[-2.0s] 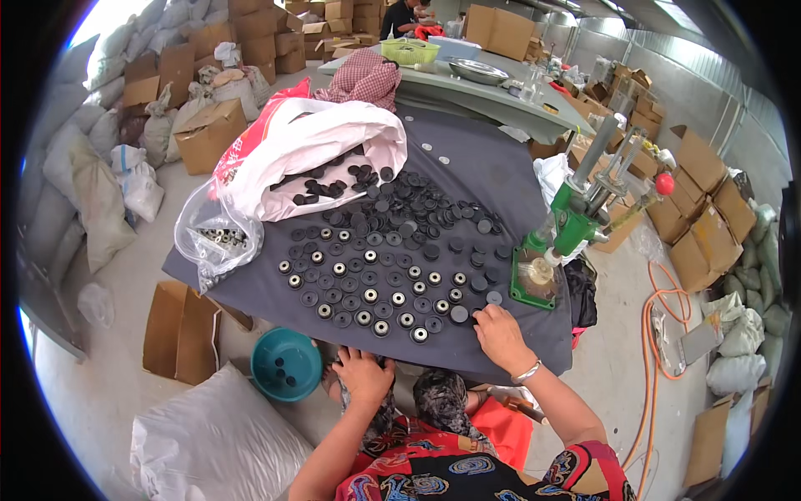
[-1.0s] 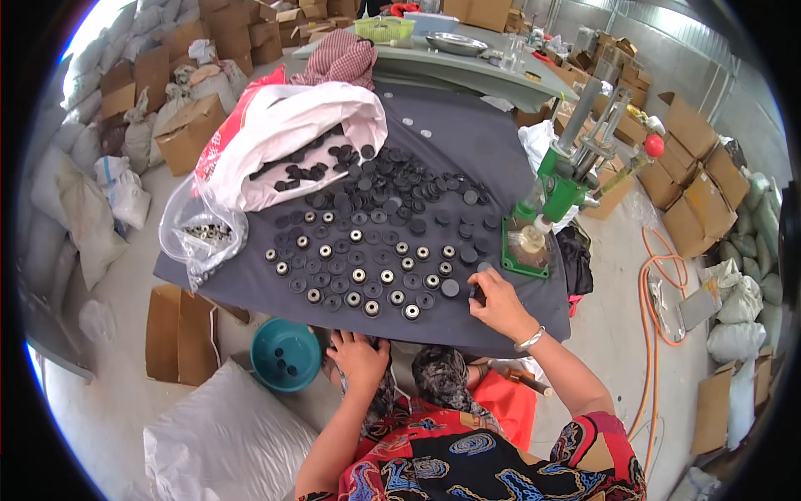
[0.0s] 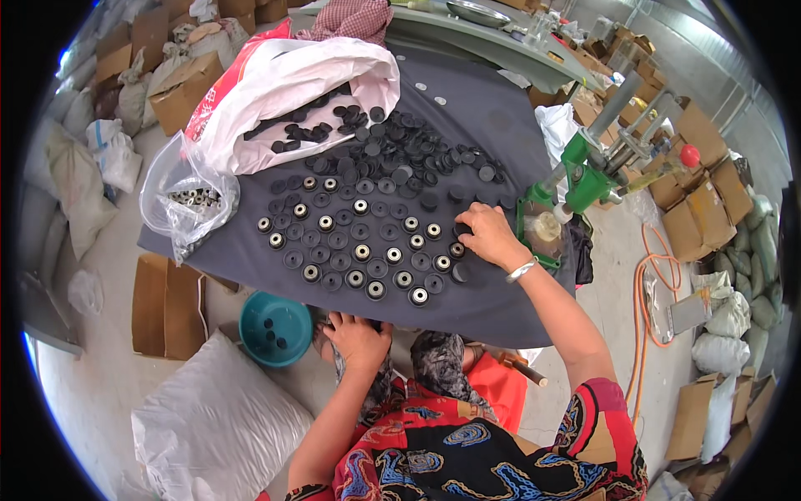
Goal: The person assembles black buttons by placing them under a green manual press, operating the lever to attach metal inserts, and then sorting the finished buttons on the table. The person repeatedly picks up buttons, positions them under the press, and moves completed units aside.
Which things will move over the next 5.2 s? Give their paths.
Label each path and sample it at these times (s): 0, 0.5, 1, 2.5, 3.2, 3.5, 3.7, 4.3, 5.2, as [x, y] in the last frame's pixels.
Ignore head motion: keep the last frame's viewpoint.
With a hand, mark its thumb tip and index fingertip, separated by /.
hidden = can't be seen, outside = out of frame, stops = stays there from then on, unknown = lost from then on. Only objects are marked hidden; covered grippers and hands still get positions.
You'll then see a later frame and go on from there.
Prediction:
black button cap: hidden hidden [451, 306] [471, 251] [462, 241] stops
right hand: [464, 239]/[460, 223] [457, 279]/[451, 264] [451, 324]/[450, 305] [473, 261]/[470, 241] [464, 252]/[461, 234] [462, 255]/[457, 238] [463, 250]/[459, 234] [424, 263]/[429, 261] [496, 310]/[499, 296]

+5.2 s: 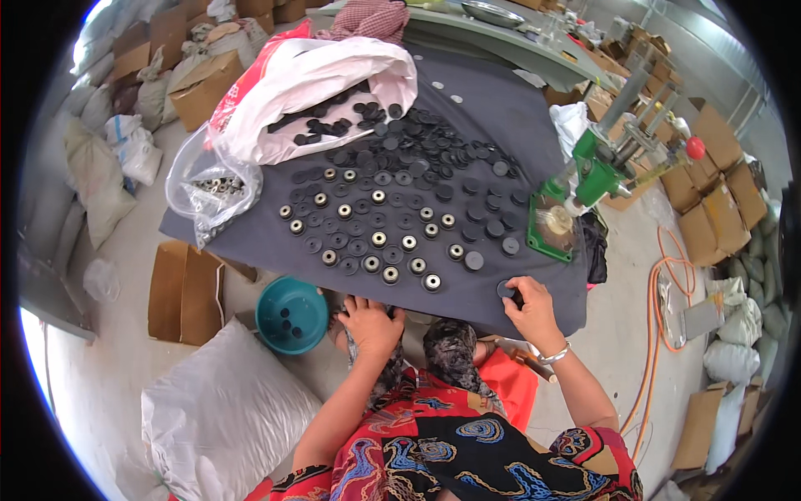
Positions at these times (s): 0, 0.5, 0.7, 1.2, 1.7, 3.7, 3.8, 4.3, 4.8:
black button cap: [506, 289] [509, 288] [505, 275] [454, 218] [457, 208] [459, 210] [459, 210] hidden hidden
right hand: [508, 300]/[511, 286] [504, 302]/[507, 282] [506, 287]/[503, 269] [457, 229]/[453, 214] [462, 215]/[461, 200] [462, 261]/[461, 244] [462, 261]/[461, 244] [446, 237]/[444, 220] [406, 225]/[402, 211]

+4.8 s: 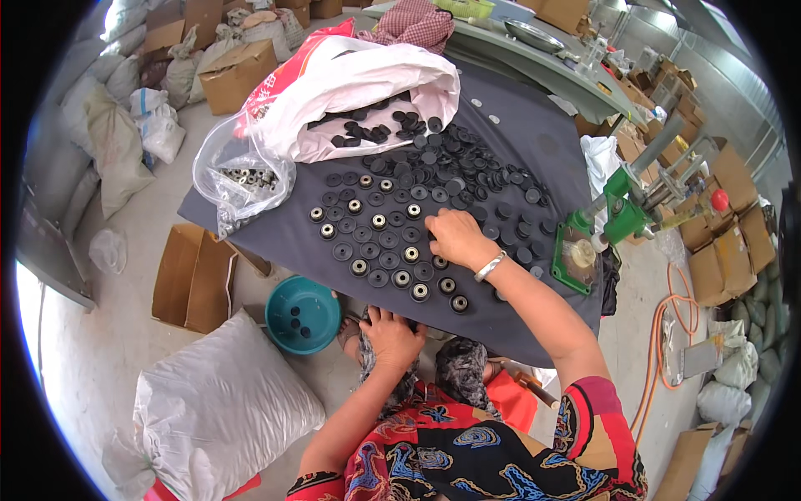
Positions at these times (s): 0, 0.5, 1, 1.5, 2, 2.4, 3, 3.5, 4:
black button cap: hidden hidden hidden hidden hidden [442, 207] [466, 216] [462, 229] [462, 231]
right hand: [434, 241]/[433, 227] [435, 245]/[432, 229] [476, 255]/[474, 238] [467, 262]/[468, 248] [447, 228]/[455, 218] [438, 217]/[438, 203] [464, 225]/[461, 209] [462, 238]/[460, 223] [465, 241]/[462, 224]

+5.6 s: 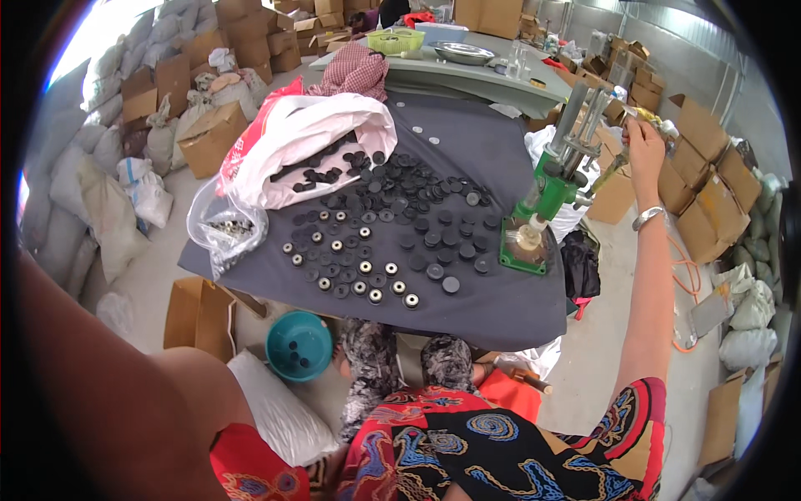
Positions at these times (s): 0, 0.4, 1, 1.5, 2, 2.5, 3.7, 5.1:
press lever with red knob: [618, 162] [612, 159] [613, 159] [613, 160] [615, 161] [616, 177] [617, 172] [615, 199]
round black button: [482, 266] [482, 266] [480, 265] [483, 263] [505, 246] [524, 229] hidden hidden
right hand: [631, 117]/[629, 125] [631, 109]/[623, 117] [631, 113]/[624, 119] [631, 114]/[625, 118] [632, 119]/[628, 128] [641, 140]/[636, 150] [642, 131]/[632, 143] [649, 180]/[637, 189]

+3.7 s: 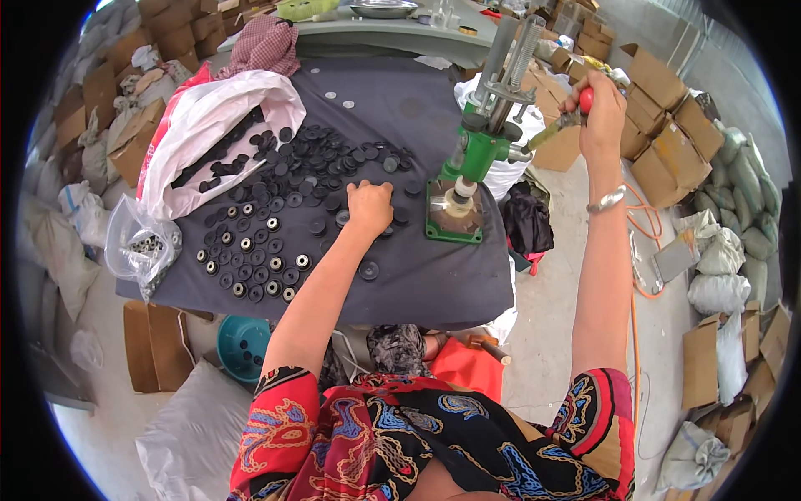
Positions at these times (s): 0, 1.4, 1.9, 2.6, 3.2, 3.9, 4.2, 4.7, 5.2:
press lever with red knob: [561, 123] [559, 157] [533, 209] [560, 132] [563, 133] [546, 191] [550, 178] [548, 182] [562, 122]
left hand: [386, 209]/[387, 191] [464, 206]/[446, 165] [408, 195]/[409, 175] [438, 209]/[437, 175] [465, 206]/[444, 162] [423, 189]/[419, 157] [449, 205]/[440, 169] [462, 207]/[446, 171] [440, 220]/[426, 175]
right hand: [591, 74]/[578, 88] [603, 132]/[587, 144] [549, 244]/[538, 249] [596, 87]/[581, 96] [599, 90]/[584, 100] [588, 207]/[571, 209] [591, 174]/[576, 186] [588, 188]/[574, 199] [596, 80]/[582, 88]

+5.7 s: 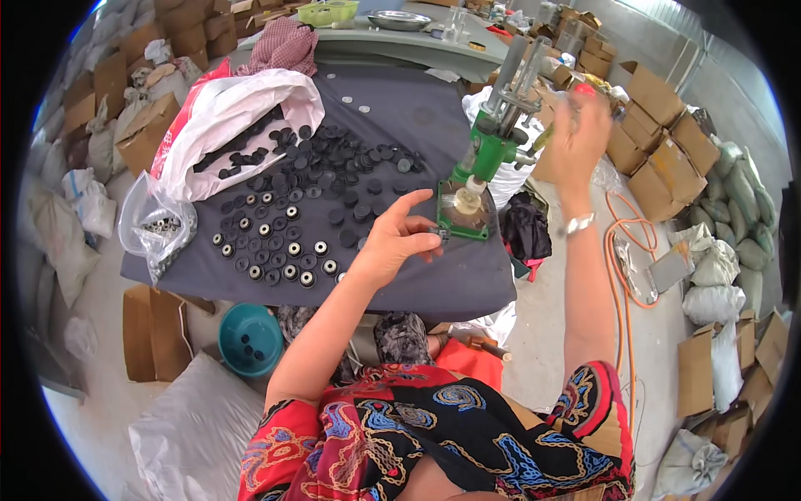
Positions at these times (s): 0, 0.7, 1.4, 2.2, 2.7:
black button with metal insert: [441, 234] [435, 256] [439, 263] hidden hidden
black button cap: hidden [443, 254] [459, 244] hidden hidden
left hand: [438, 240]/[431, 195] [427, 248]/[433, 249] [429, 251]/[451, 252] [448, 276]/[450, 271] [445, 275]/[442, 270]
right hand: [553, 106]/[564, 103] [429, 270]/[423, 243] [467, 234]/[452, 234] [470, 265]/[473, 264] [477, 261]/[482, 261]

